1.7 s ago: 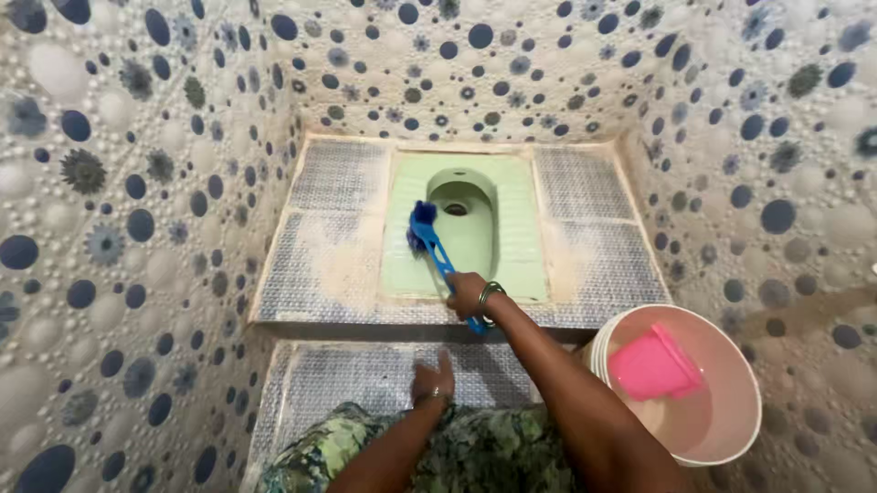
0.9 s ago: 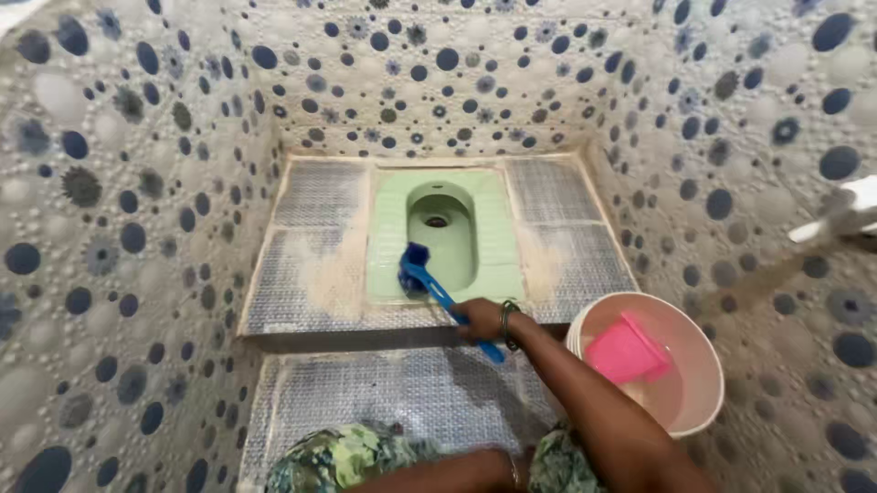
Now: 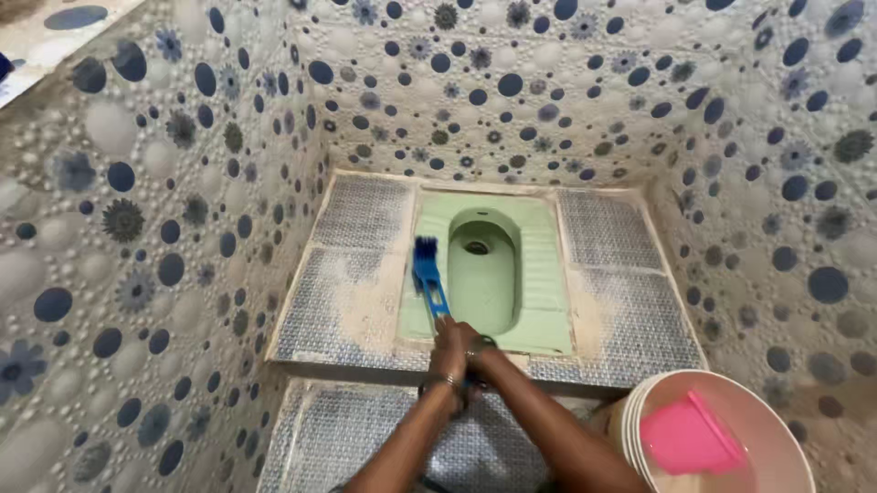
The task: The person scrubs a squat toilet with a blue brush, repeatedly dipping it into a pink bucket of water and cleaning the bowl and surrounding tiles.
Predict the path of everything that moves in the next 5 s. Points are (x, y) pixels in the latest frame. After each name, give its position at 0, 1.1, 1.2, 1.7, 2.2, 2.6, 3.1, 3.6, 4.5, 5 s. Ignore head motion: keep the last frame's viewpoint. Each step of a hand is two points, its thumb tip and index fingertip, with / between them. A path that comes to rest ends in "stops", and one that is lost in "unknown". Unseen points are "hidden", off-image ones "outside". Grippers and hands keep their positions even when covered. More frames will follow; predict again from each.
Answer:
blue toilet brush: (434, 296) (446, 282) (446, 292) (458, 296) (573, 320) (560, 289) (557, 279) (543, 278) (544, 318) (580, 300)
left hand: (452, 327)/(460, 352) (459, 307)/(476, 324) (456, 314)/(476, 337) (471, 317)/(490, 340) (567, 338)/(594, 369) (580, 317)/(578, 336) (578, 309)/(578, 327) (565, 317)/(569, 315) (572, 356)/(585, 379) (576, 350)/(579, 360)
right hand: (436, 347)/(439, 338) (456, 343)/(456, 326) (465, 349)/(463, 336) (460, 331)/(458, 312) (560, 358)/(566, 357) (554, 347)/(559, 342) (543, 323)/(551, 318) (530, 329)/(542, 322) (552, 372)/(564, 353) (562, 363)/(575, 350)

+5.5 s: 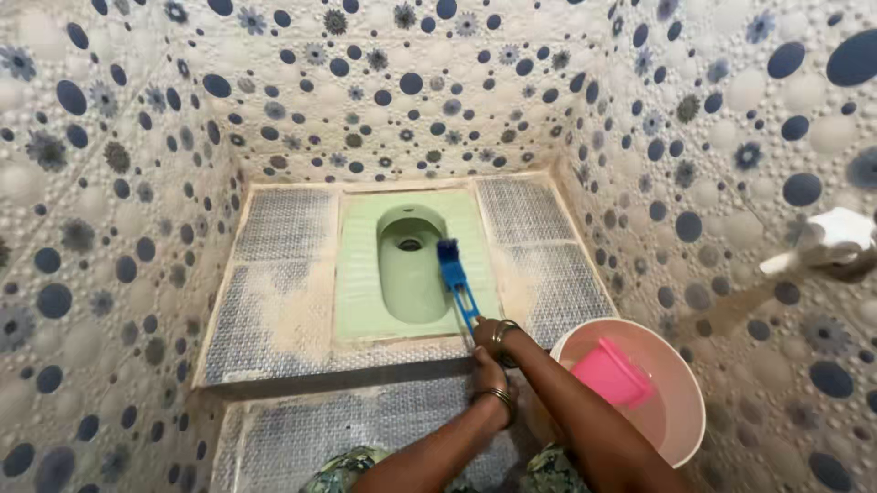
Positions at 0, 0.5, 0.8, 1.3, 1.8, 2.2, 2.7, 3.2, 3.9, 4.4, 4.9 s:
blue toilet brush: (465, 299) (447, 331) (420, 350) (399, 356) (372, 377) (370, 344) (407, 348) (487, 357) (499, 302) (488, 299) (495, 312)
left hand: (476, 347)/(505, 367) (450, 355)/(485, 366) (434, 365)/(464, 401) (413, 387)/(437, 409) (405, 427)/(445, 448) (404, 395)/(437, 387) (452, 407)/(480, 413) (526, 429)/(548, 445) (515, 347)/(526, 358) (508, 340)/(517, 342) (513, 343)/(520, 359)
right hand: (482, 356)/(490, 350) (460, 378)/(463, 372) (441, 389)/(448, 378) (413, 397)/(425, 386) (394, 414)/(397, 402) (392, 383)/(395, 355) (423, 389)/(431, 388) (495, 410)/(504, 410) (505, 363)/(511, 353) (500, 359)/(499, 339) (493, 357)/(497, 346)

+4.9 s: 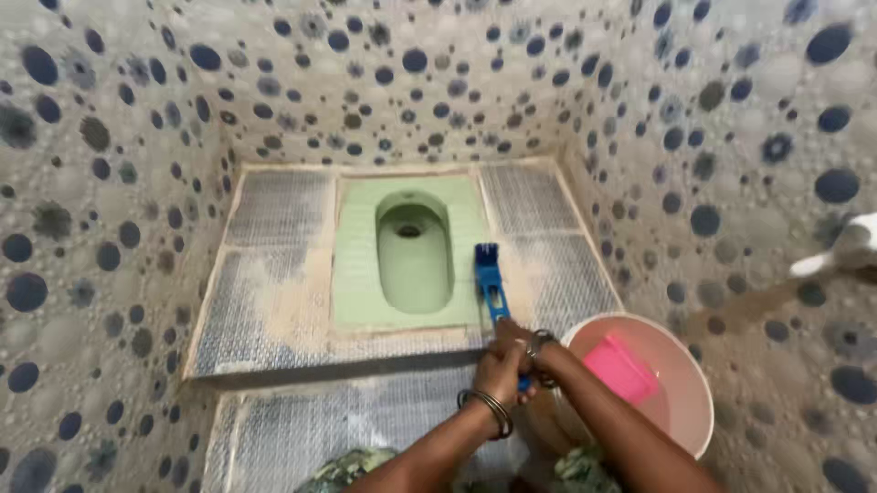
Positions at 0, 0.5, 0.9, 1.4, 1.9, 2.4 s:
blue toilet brush: (496, 303) (486, 282) (497, 257) (487, 263) (481, 287) (484, 286)
left hand: (516, 337)/(522, 354) (506, 311)/(511, 320) (504, 298)/(502, 306) (505, 305)/(500, 318) (501, 328)/(503, 338) (500, 329)/(506, 340)
right hand: (492, 348)/(495, 337) (495, 338)/(498, 326) (484, 309)/(489, 296) (483, 314)/(486, 298) (490, 340)/(490, 322) (492, 341)/(493, 321)

